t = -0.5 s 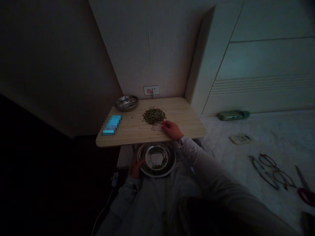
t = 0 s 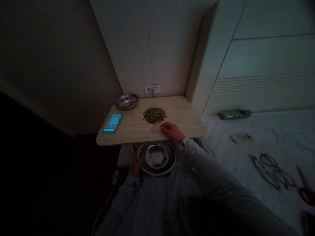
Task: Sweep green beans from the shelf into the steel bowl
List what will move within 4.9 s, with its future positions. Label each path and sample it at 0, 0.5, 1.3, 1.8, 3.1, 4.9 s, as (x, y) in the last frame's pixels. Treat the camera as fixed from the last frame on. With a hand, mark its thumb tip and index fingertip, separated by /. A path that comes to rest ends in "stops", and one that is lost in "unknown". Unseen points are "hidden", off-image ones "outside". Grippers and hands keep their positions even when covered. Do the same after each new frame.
clear plastic scraper: (156, 129) (166, 125) (164, 132) (152, 129) (157, 115) (164, 119)
right hand: (162, 129)/(161, 127) (171, 128)/(169, 126) (170, 133)/(168, 131) (159, 130)/(157, 128) (163, 117)/(160, 116) (169, 119)/(167, 118)

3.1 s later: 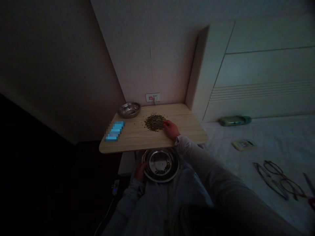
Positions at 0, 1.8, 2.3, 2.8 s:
clear plastic scraper: (158, 123) (166, 126) (165, 126) (167, 130)
right hand: (164, 125)/(161, 124) (170, 126)/(168, 125) (169, 128)/(167, 127) (173, 131)/(171, 130)

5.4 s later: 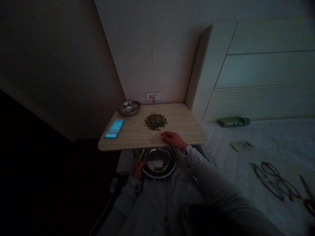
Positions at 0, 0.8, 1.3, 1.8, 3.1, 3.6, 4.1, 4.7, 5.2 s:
large steel bowl: (157, 161) (158, 162) (151, 163) hidden hidden (155, 164) stops
clear plastic scraper: (157, 138) (157, 140) (153, 131) (151, 143) (164, 128) (163, 128) (164, 128) stops
left hand: (145, 159)/(145, 155) (146, 159)/(146, 154) (138, 164)/(140, 162) unknown
right hand: (164, 138)/(161, 136) (163, 140)/(161, 139) (158, 132)/(156, 130) (157, 141)/(154, 141) (170, 127)/(167, 126) stops

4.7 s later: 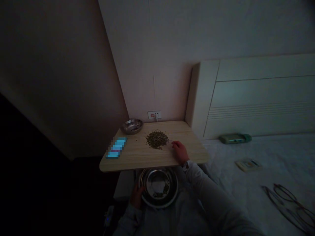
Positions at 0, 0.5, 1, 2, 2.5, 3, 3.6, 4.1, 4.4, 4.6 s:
clear plastic scraper: (168, 146) (168, 145) (168, 146) (167, 147) (166, 147) (165, 149) stops
right hand: (174, 145)/(171, 144) (174, 145)/(171, 145) (174, 146)/(171, 145) (173, 146)/(170, 145) (173, 146)/(170, 145) (171, 147)/(168, 147) (171, 147)/(169, 148) (172, 150)/(168, 150) stops

